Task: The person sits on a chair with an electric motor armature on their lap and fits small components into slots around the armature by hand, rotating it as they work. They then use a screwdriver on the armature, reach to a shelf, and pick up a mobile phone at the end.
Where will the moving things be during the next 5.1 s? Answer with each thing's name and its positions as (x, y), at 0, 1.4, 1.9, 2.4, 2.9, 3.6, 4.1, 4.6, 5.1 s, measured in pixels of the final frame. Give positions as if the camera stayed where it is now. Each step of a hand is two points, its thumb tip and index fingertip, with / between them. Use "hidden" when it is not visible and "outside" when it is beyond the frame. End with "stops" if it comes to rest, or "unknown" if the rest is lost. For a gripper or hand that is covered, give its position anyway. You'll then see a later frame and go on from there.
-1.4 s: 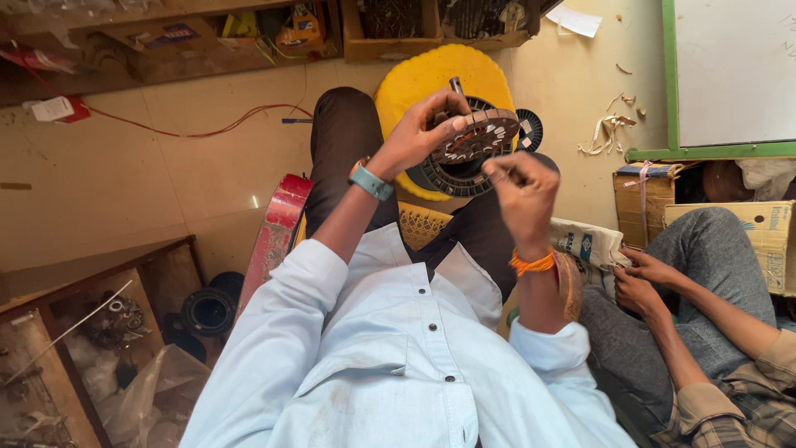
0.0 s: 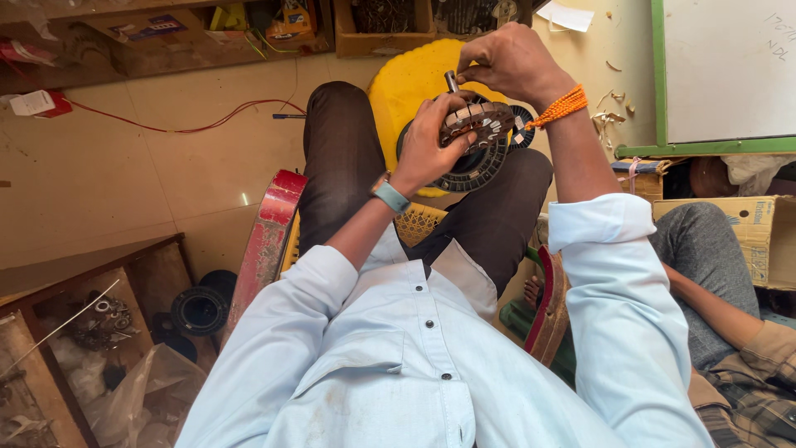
left hand: (471, 133)/(460, 110) (471, 131)/(457, 109) (473, 131)/(460, 109) (456, 114)/(441, 85) (457, 114)/(460, 102) (471, 125)/(459, 105) (470, 130)/(459, 108) (462, 117)/(447, 93) (458, 117)/(465, 105)
right hand: (463, 75)/(462, 69) (506, 107)/(507, 103) (492, 79)/(498, 80) (457, 77)/(461, 72) (477, 142)/(481, 145) (507, 91)/(508, 92) (478, 72)/(492, 73) (458, 74)/(457, 71) (492, 110)/(499, 111)

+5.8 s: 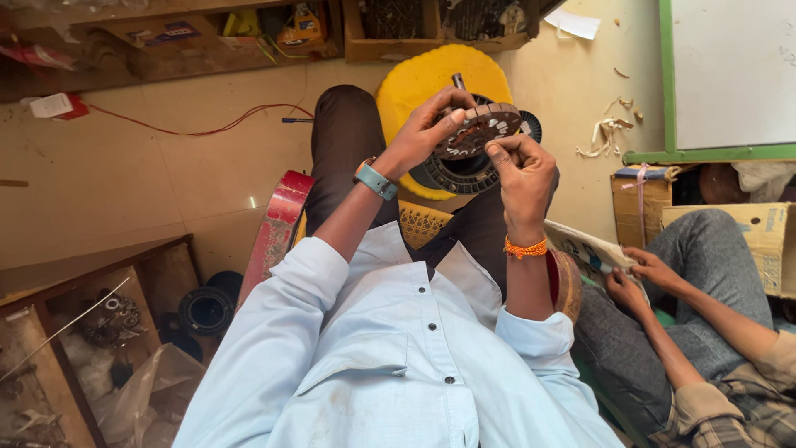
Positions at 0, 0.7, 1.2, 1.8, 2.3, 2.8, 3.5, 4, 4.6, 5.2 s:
left hand: (462, 115)/(471, 110) (481, 130)/(466, 110) (481, 127)/(466, 109) (474, 123)/(454, 99) (470, 116)/(463, 92) (469, 113)/(466, 74) (476, 124)/(470, 101) (482, 128)/(467, 105) (484, 127)/(471, 106) (481, 137)/(471, 105)
right hand: (489, 145)/(492, 146) (514, 160)/(519, 166) (507, 79)/(513, 83) (462, 72)/(462, 66) (492, 112)/(494, 108) (479, 115)/(479, 110) (495, 163)/(494, 165) (507, 103)/(506, 95) (504, 85)/(506, 80) (473, 81)/(474, 75)

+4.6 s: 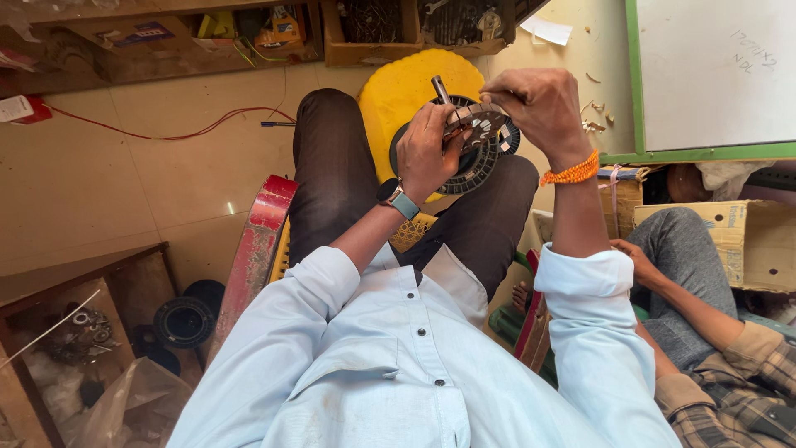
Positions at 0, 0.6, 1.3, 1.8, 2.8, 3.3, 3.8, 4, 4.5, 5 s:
round slotted motor armature with shaft: (473, 124) (470, 128) (462, 131) (462, 129) (466, 126) (461, 133) (460, 127) (456, 123) (463, 123) (466, 130)
left hand: (466, 132)/(454, 112) (464, 142)/(453, 110) (447, 108)/(455, 108) (463, 129)/(447, 112) (462, 134)/(456, 107) (460, 129)/(440, 103) (454, 127)/(449, 106) (452, 122)/(452, 102) (448, 121)/(450, 102) (467, 138)/(454, 100)
right hand: (486, 92)/(488, 87) (455, 87)/(455, 81) (473, 135)/(477, 132) (471, 173)/(470, 172) (469, 88)/(474, 86) (447, 88)/(450, 83) (471, 122)/(471, 121) (477, 107)/(475, 106) (470, 133)/(472, 132) (476, 170)/(477, 172)

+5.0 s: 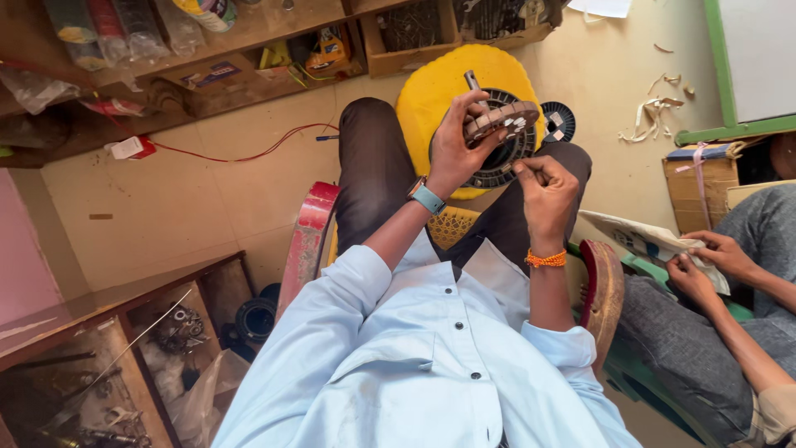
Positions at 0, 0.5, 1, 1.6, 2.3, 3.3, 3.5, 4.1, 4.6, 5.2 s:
left hand: (503, 131)/(486, 96) (496, 125)/(482, 103) (500, 128)/(487, 107) (502, 124)/(483, 84) (503, 121)/(498, 101) (504, 121)/(486, 104) (501, 122)/(485, 105) (499, 126)/(484, 106) (491, 122)/(467, 89) (496, 124)/(486, 95)
right hand: (517, 163)/(518, 166) (517, 87)/(521, 85) (499, 66)/(510, 62) (496, 91)/(496, 86) (504, 83)/(505, 83) (556, 125)/(560, 129) (535, 91)/(538, 88) (505, 66)/(515, 66) (478, 79)/(484, 77) (507, 152)/(506, 152)

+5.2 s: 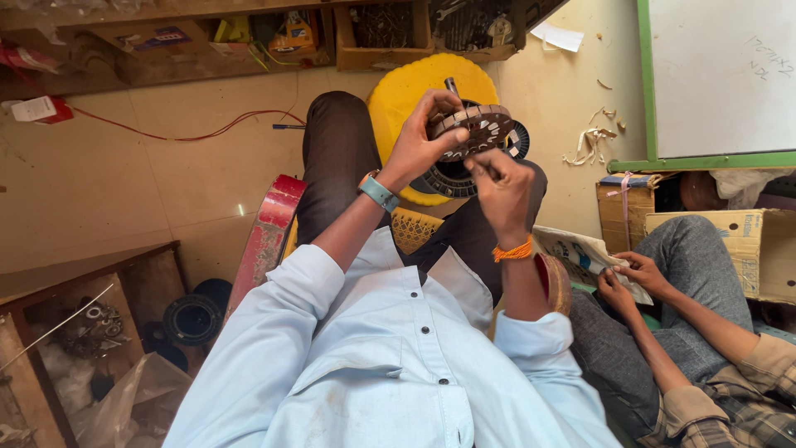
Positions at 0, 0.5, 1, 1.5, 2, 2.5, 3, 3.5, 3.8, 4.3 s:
left hand: (466, 135)/(459, 105) (472, 132)/(457, 112) (472, 133)/(458, 113) (459, 125)/(432, 68) (456, 125)/(457, 97) (473, 144)/(460, 106) (480, 132)/(463, 112) (470, 129)/(456, 111) (474, 127)/(459, 109) (462, 129)/(445, 104)
right hand: (473, 164)/(472, 164) (502, 111)/(508, 113) (496, 89)/(503, 89) (453, 76)/(457, 70) (476, 111)/(478, 105) (493, 161)/(494, 164) (517, 136)/(517, 137) (514, 107)/(517, 109) (496, 80)/(501, 80) (457, 83)/(450, 80)

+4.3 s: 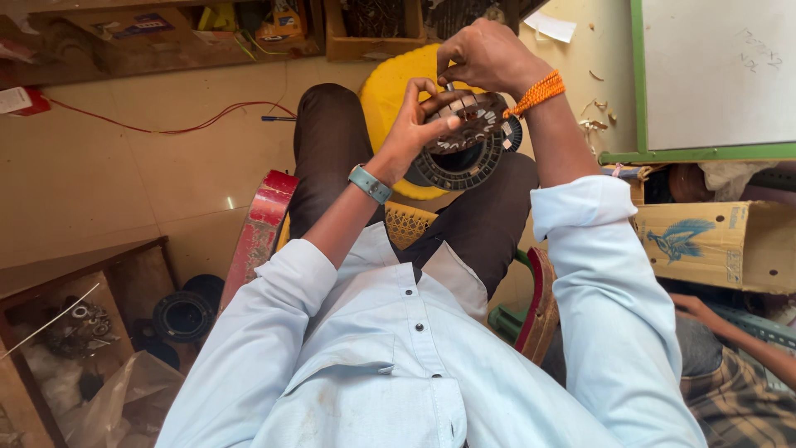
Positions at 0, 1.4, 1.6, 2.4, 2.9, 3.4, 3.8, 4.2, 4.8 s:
left hand: (456, 122)/(438, 95) (470, 122)/(452, 104) (467, 122)/(450, 103) (456, 123)/(424, 62) (457, 125)/(454, 92) (456, 118)/(453, 106) stops
right hand: (450, 75)/(443, 71) (518, 129)/(519, 134) (501, 90)/(504, 89) (444, 66)/(440, 61) (469, 113)/(471, 110) (467, 138)/(467, 135) (498, 145)/(499, 148) (492, 87)/(494, 86) (459, 77)/(457, 74)

